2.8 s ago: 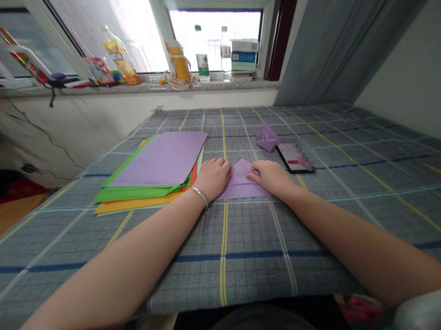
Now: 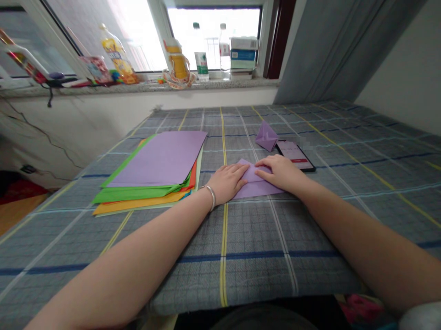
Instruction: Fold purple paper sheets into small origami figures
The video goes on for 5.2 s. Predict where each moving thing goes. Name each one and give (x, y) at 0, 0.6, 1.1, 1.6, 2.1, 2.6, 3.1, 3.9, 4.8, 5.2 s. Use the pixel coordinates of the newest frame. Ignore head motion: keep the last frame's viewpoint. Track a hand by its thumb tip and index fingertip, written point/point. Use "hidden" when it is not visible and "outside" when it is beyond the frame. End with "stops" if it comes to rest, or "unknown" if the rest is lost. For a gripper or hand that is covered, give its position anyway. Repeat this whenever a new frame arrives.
purple paper being folded into a hat shape: (251, 181) (252, 182) (249, 178) (249, 179) (247, 178) (246, 179) (246, 181) (255, 184) (257, 168) (256, 154)
left hand: (248, 180)/(248, 167) (248, 179)/(250, 168) (247, 181)/(247, 164) (241, 183)/(243, 165) (224, 184)/(230, 166) (211, 184)/(228, 170) (208, 182)/(227, 171) (246, 185)/(252, 185) (256, 198)/(257, 167) (249, 184)/(256, 159)
right hand: (256, 171)/(256, 167) (253, 173)/(255, 171) (248, 182)/(253, 171) (259, 182)/(264, 171) (275, 181)/(277, 177) (282, 181)/(278, 178) (284, 176)/(278, 177) (261, 172)/(264, 173) (259, 161)/(262, 162) (253, 167)/(252, 163)

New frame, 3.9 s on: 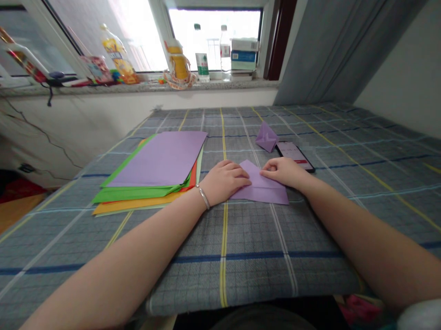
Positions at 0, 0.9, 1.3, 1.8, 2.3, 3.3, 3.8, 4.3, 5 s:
purple paper being folded into a hat shape: (255, 184) (257, 169) (256, 155) (250, 150) (257, 163) (248, 175) (248, 181) (247, 179) (247, 175)
left hand: (246, 186)/(252, 185) (256, 198)/(257, 167) (249, 185)/(256, 160) (235, 171)/(245, 161) (229, 162)/(238, 160) (226, 170)/(228, 169) (231, 176)/(236, 170) (241, 188)/(249, 184) (243, 190)/(243, 187)
right hand: (261, 173)/(264, 174) (259, 162)/(262, 162) (253, 167)/(252, 163) (253, 173)/(251, 172) (268, 161)/(264, 157) (267, 168)/(266, 170) (266, 174)/(264, 170) (255, 193)/(250, 184) (259, 190)/(254, 186)

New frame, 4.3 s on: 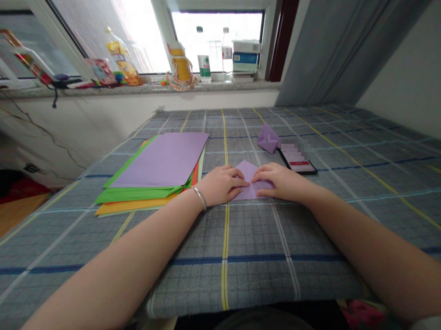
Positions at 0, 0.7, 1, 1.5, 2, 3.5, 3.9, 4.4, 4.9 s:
purple paper being folded into a hat shape: (249, 181) (249, 177) (249, 174) (246, 174) (245, 175) (257, 174) stops
left hand: (243, 190)/(251, 186) (245, 192)/(245, 189) (242, 181)/(235, 183) (236, 178)/(231, 177) (231, 177)/(225, 174) (247, 190)/(256, 178) (247, 191)/(257, 178) unknown
right hand: (257, 195)/(252, 186) (261, 192)/(256, 188) (259, 181)/(260, 180) (256, 177)/(260, 175) (256, 177)/(260, 174) (275, 178)/(272, 172) (278, 179)/(275, 173) (266, 179)/(271, 172) (262, 183)/(271, 173)

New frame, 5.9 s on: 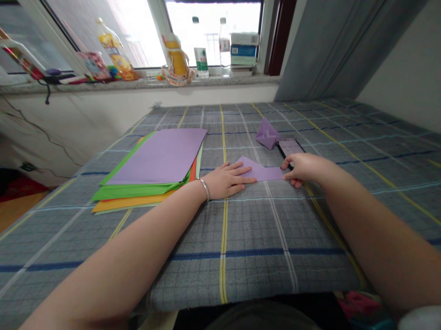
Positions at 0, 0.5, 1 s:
purple paper being folded into a hat shape: (255, 171) (246, 169) (244, 170)
left hand: (243, 188)/(255, 181) (240, 178)/(244, 179) (235, 176)/(241, 175)

